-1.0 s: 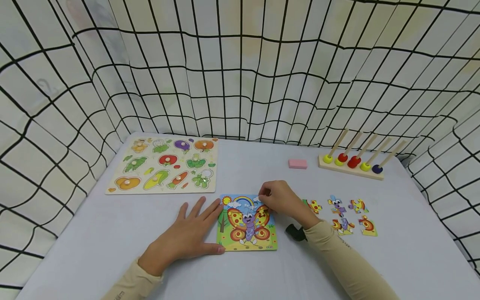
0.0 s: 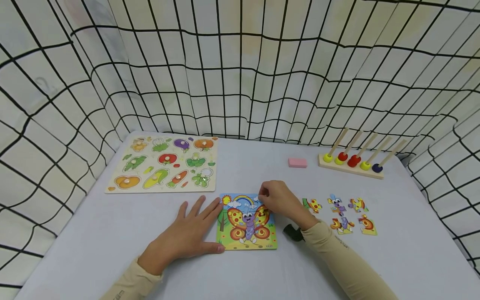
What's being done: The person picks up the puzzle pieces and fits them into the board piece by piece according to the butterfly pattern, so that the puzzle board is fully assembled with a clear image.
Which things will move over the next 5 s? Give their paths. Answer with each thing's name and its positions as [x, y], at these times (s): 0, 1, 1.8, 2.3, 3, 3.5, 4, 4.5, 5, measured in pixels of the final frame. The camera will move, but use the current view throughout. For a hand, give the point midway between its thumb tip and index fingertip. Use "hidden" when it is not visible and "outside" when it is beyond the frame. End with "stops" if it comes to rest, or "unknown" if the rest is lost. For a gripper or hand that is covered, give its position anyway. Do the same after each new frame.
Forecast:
right hand: [249, 198] [249, 201] [252, 204] [252, 203] [265, 196] [292, 192] [296, 196] [296, 199] [295, 204]

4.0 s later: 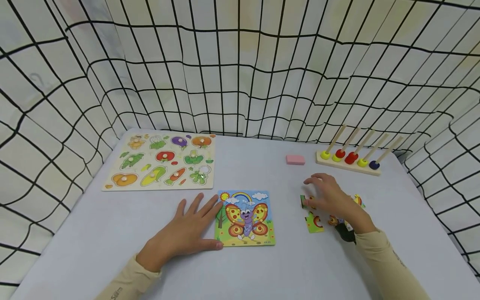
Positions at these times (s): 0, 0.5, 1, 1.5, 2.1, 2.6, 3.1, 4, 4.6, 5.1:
tree and wing puzzle piece: [307, 202] [307, 202] [307, 202] [308, 200] [308, 199] [308, 198] [307, 199] [286, 203] [256, 207] [234, 212]
right hand: [294, 193] [294, 196] [293, 200] [293, 202] [292, 201] [292, 198] [299, 195] [278, 198] [249, 203] [232, 208]

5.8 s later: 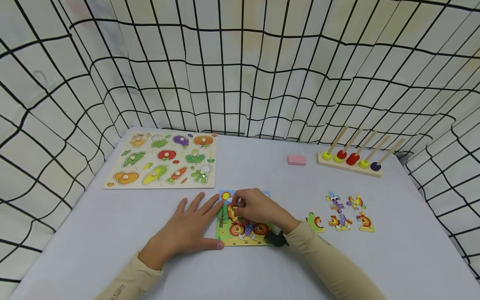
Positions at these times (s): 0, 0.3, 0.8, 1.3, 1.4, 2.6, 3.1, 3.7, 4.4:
right hand: [224, 209] [224, 209] [224, 209] [224, 209] [224, 210] [263, 200] [290, 195] [312, 191] [319, 193]

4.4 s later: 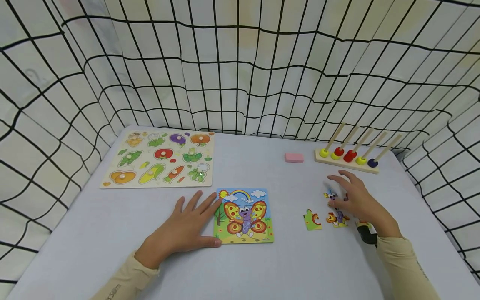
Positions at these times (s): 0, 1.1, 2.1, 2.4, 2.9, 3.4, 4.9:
butterfly face puzzle piece: [331, 197] [333, 196] [334, 196] [332, 196] [323, 194] [293, 197] [245, 211]
right hand: [317, 190] [316, 200] [316, 197] [319, 192] [312, 187] [284, 189] [237, 202]

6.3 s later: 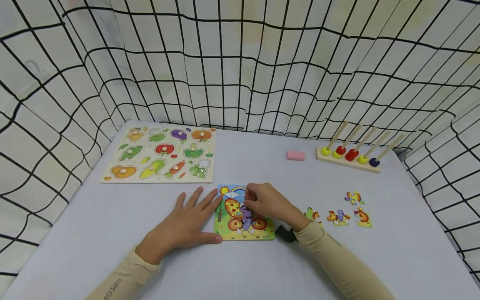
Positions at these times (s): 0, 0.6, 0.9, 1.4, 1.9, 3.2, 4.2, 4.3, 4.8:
right hand: [236, 202] [237, 207] [235, 208] [233, 209] [241, 208] [316, 183] [338, 192] [338, 193] [337, 199]

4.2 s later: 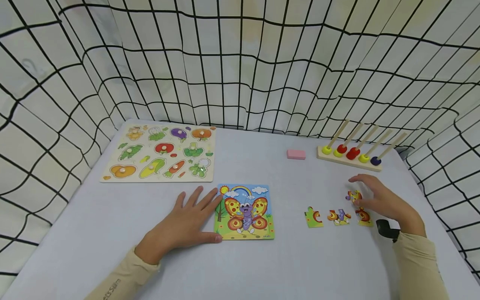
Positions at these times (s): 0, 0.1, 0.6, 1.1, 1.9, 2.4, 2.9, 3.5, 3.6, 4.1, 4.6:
yellow wing puzzle piece with purple tab: [354, 197] [354, 197] [353, 196] [354, 195] [354, 195] [356, 196] [356, 195] [355, 195] [353, 195] [328, 190] [301, 190]
right hand: [339, 191] [339, 192] [338, 198] [338, 200] [338, 201] [338, 202] [338, 198] [340, 195] [339, 193] [315, 187] [290, 187]

